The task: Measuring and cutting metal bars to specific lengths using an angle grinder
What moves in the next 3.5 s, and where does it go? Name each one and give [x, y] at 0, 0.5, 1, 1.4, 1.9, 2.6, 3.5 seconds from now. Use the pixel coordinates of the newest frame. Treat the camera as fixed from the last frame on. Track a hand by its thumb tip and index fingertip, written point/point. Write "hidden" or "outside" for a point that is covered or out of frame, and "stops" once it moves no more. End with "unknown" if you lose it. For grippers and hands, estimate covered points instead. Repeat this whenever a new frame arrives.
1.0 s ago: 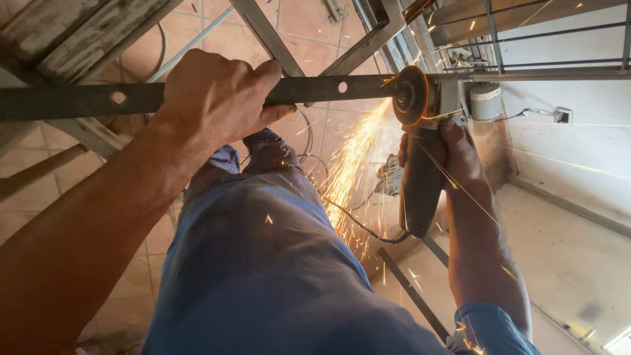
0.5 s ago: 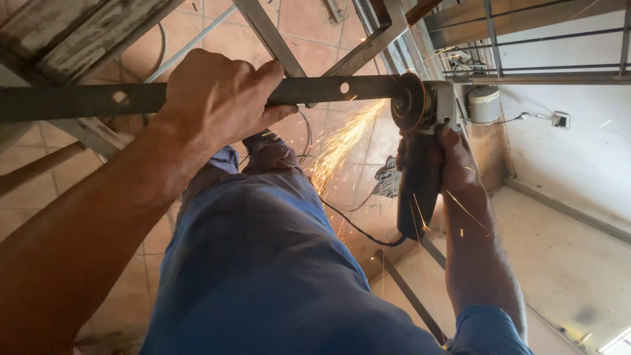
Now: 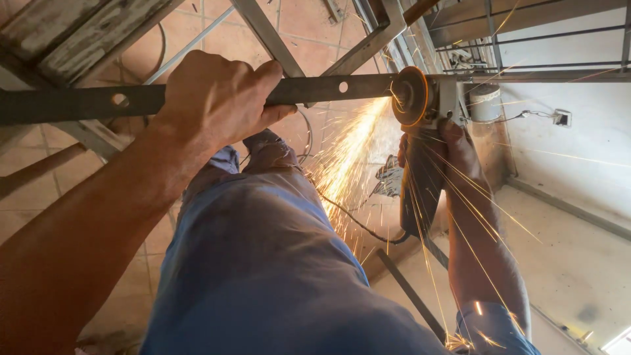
flat metal bar with holes: [187, 97] [186, 98] [187, 97] [188, 97] [181, 101] [192, 113] [191, 111]
corded angle grinder: [425, 144] [425, 143] [423, 143] [430, 145] [438, 156] [413, 132] [445, 98]
left hand: [290, 112]/[257, 80] [289, 112]/[258, 79] [291, 109]/[260, 77] [291, 111]/[262, 75] [279, 105]/[262, 93] [262, 94]/[254, 100] [263, 98]/[253, 91]
right hand: [449, 125]/[405, 133] [449, 121]/[405, 129] [447, 121]/[404, 130] [453, 118]/[407, 126] [444, 131]/[420, 117] [395, 154]/[443, 119] [433, 140]/[465, 87]

